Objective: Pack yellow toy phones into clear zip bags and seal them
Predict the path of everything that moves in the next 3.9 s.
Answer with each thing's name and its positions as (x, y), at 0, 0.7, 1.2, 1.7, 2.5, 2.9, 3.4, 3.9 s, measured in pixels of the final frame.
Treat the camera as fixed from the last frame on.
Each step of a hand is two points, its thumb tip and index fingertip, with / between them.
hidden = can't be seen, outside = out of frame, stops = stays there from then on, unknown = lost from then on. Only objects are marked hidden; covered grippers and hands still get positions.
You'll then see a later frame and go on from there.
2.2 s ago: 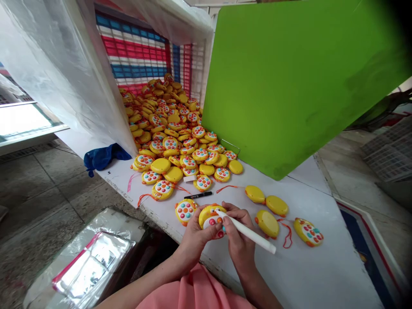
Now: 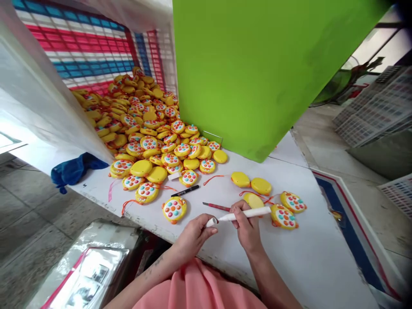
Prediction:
yellow toy phone: (174, 209) (174, 209) (178, 210) (196, 210) (199, 215) (197, 218) (262, 189) (273, 200)
yellow toy phone: (147, 191) (147, 191) (147, 191) (147, 191) (147, 191) (147, 191) (153, 195) (196, 212)
white marker pen: (246, 214) (215, 243) (208, 226) (214, 217) (214, 217) (214, 217) (214, 217) hidden
white marker cap: (211, 222) (198, 243) (196, 224) hidden hidden hidden (201, 218) hidden
left hand: (216, 227)/(217, 228) (200, 249)/(196, 247) (188, 219)/(183, 195) (201, 219)/(186, 193) (201, 221)/(194, 196) (194, 209)/(197, 200) (166, 199)/(155, 185) (201, 232)/(195, 198)
right hand: (235, 208)/(234, 215) (221, 245)/(217, 243) (219, 228)/(215, 224) (199, 214)/(201, 197) (212, 210)/(208, 196) (206, 217)/(203, 203) (258, 194)/(269, 183) (211, 205)/(205, 197)

